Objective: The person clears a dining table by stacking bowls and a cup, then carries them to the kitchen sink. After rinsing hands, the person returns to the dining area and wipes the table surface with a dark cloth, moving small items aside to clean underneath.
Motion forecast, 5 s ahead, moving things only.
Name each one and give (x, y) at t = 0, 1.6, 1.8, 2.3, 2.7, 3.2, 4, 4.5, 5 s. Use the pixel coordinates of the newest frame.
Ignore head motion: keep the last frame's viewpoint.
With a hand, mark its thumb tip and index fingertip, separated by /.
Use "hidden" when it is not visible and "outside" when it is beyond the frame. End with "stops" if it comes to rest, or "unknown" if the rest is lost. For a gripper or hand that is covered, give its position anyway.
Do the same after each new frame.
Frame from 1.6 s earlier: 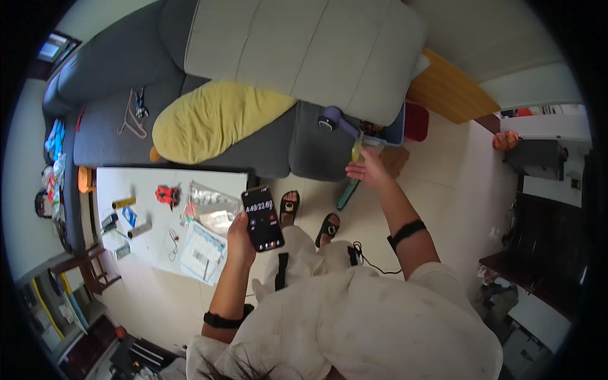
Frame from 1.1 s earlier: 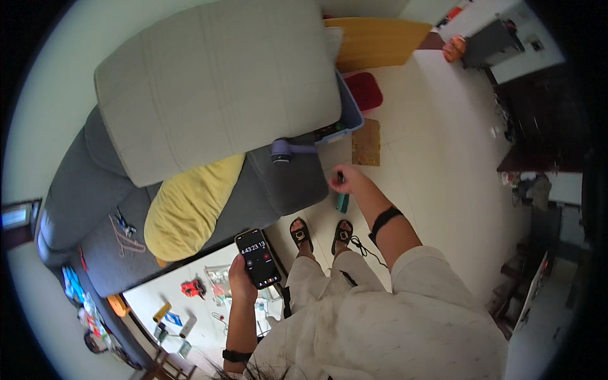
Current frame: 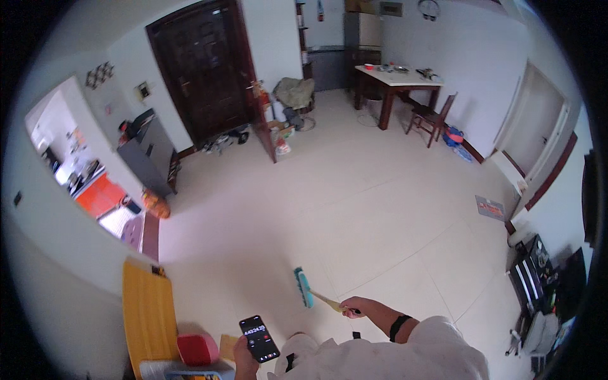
black smartphone: (258, 339) (362, 102) (371, 89) (374, 95) (371, 105) (362, 107) hidden hidden hidden
teal broom with yellow handle: (318, 295) (415, 176) (409, 156) (413, 130) (423, 126) (423, 117) hidden hidden hidden
left hand: (242, 337)/(251, 333) (358, 103)/(359, 106) (370, 96)/(369, 95) (367, 98)/(369, 101) (365, 105)/(366, 110) (359, 104)/(355, 107) (418, 74)/(419, 75) (421, 68)/(422, 69) (424, 62)/(424, 62)
right hand: (338, 308)/(342, 312) (427, 180)/(427, 185) (427, 165)/(423, 166) (426, 131)/(427, 133) (429, 128)/(430, 131) (432, 119)/(433, 122) (429, 107)/(430, 110) (431, 105)/(432, 108) (436, 105)/(436, 108)

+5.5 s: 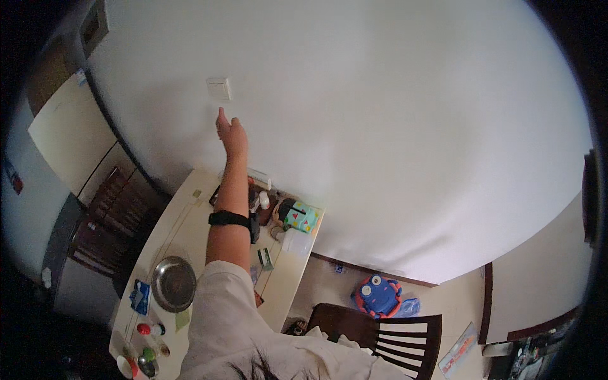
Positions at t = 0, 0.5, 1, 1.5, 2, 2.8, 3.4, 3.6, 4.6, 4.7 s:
left hand: (233, 119)/(220, 109) (231, 106)/(218, 93) (294, 179)/(286, 162) (323, 352)/(329, 345) outside outside outside outside outside outside
right hand: (356, 311)/(358, 312) (355, 311)/(357, 314) (357, 321)/(360, 324) (369, 354)/(374, 357) outside (383, 349)/(384, 349) (385, 329)/(388, 331) (389, 326)/(393, 327) (215, 289)/(218, 291) (213, 284)/(217, 288)

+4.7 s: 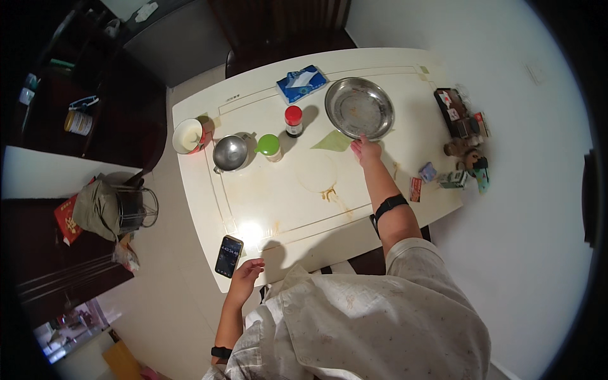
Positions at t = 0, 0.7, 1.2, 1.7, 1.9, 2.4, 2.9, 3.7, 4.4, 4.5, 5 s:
large steel basin: (359, 109) (317, 147) (180, 246) (176, 265) (178, 265) (177, 261) (183, 262) (189, 267) (191, 268) (193, 267) (188, 271)
red and white bowl with spoon: (190, 136) (190, 136) (190, 136) (199, 134) (199, 132) (192, 182) (200, 224) (180, 253) stops
small steel bowl with handles: (231, 153) (231, 153) (231, 153) (231, 153) (231, 153) (231, 153) (231, 153) (243, 146) (192, 238) (189, 257) (197, 267)
left hand: (259, 266)/(263, 260) (260, 239)/(263, 218) (213, 270)/(221, 259) (202, 299)/(202, 289) (206, 299)/(205, 288) (203, 292)/(204, 283) (208, 289)/(207, 280) (216, 291)/(215, 282) (222, 286)/(220, 275) (224, 285)/(222, 273) (220, 288)/(218, 277)
right hand: (361, 133)/(357, 137) (383, 177)/(379, 170) (259, 199)/(264, 206) (213, 139)/(219, 142) (219, 136)/(222, 135) (237, 173)/(236, 167) (265, 203)/(262, 198) (267, 142)/(270, 151) (229, 204)/(239, 205) (227, 222)/(236, 221) (230, 218)/(244, 225)

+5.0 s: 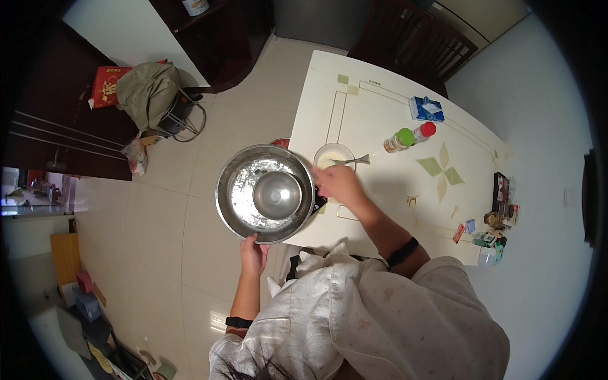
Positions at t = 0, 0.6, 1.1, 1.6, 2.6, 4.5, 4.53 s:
large steel basin: (265, 194) (259, 195) (282, 189) (306, 199) (305, 181) (265, 225) (258, 230)
red and white bowl with spoon: (334, 159) (329, 160) (330, 156) (282, 178) (286, 171) (243, 251) (233, 262)
small steel bowl with handles: (278, 195) (270, 197) (293, 194) (330, 202) (333, 178) (285, 218) (274, 226)
green-capped and red-capped seasoning bottles: (411, 137) (411, 137) (411, 137) (411, 137) (411, 137) (381, 142) (371, 145)
left hand: (253, 235)/(255, 224) (246, 232)/(248, 221) (263, 224)/(267, 213) (285, 219)/(291, 207) (276, 212)/(280, 202) (256, 271)/(257, 257) (254, 273)/(255, 259)
right hand: (319, 171)/(322, 185) (342, 166)/(343, 168) (357, 150)/(355, 157) (310, 158)/(315, 163) (331, 137)/(338, 133) (369, 144)/(380, 131) (364, 147)/(375, 133)

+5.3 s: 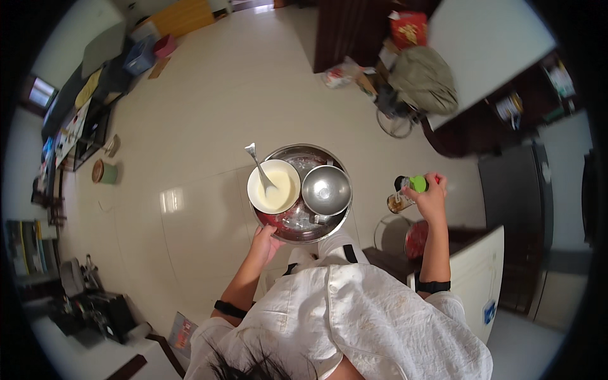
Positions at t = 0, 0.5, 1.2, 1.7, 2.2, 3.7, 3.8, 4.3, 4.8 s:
large steel basin: (301, 194) (242, 129) (219, 34) (222, 6) outside outside outside outside outside
red and white bowl with spoon: (274, 186) (217, 136) (202, 36) (208, 8) outside outside outside outside outside
small steel bowl with handles: (326, 190) (262, 119) (233, 32) (234, 6) outside outside outside outside outside
green-capped and red-capped seasoning bottles: (411, 189) (318, 72) (285, 7) outside outside outside outside outside outside
left hand: (276, 228)/(283, 216) (228, 160)/(232, 153) (202, 48)/(208, 47) (209, 14)/(213, 13) outside outside outside outside outside
right hand: (407, 191)/(422, 183) (319, 83)/(330, 73) (287, 20)/(300, 17) outside outside outside outside outside outside

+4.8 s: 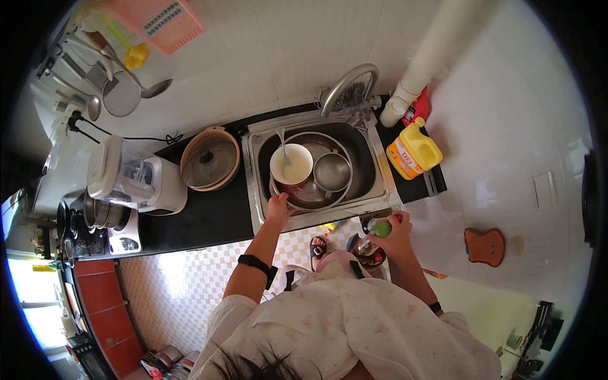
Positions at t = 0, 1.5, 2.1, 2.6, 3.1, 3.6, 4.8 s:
green-capped and red-capped seasoning bottles: (378, 231) (383, 222) (389, 239) (386, 234) (388, 241) (364, 235) (153, 288)
left hand: (286, 193)/(289, 192) (346, 149)/(347, 138) (312, 151)/(309, 148) (314, 145)/(309, 141) (377, 127)/(375, 118) (321, 193)/(331, 182) (161, 348)/(157, 341)
right hand: (370, 237)/(382, 222) (374, 230)/(388, 215) (381, 245)/(394, 231) (377, 242)/(391, 226) (378, 248)/(393, 234) (360, 246)/(367, 225) (158, 297)/(148, 283)

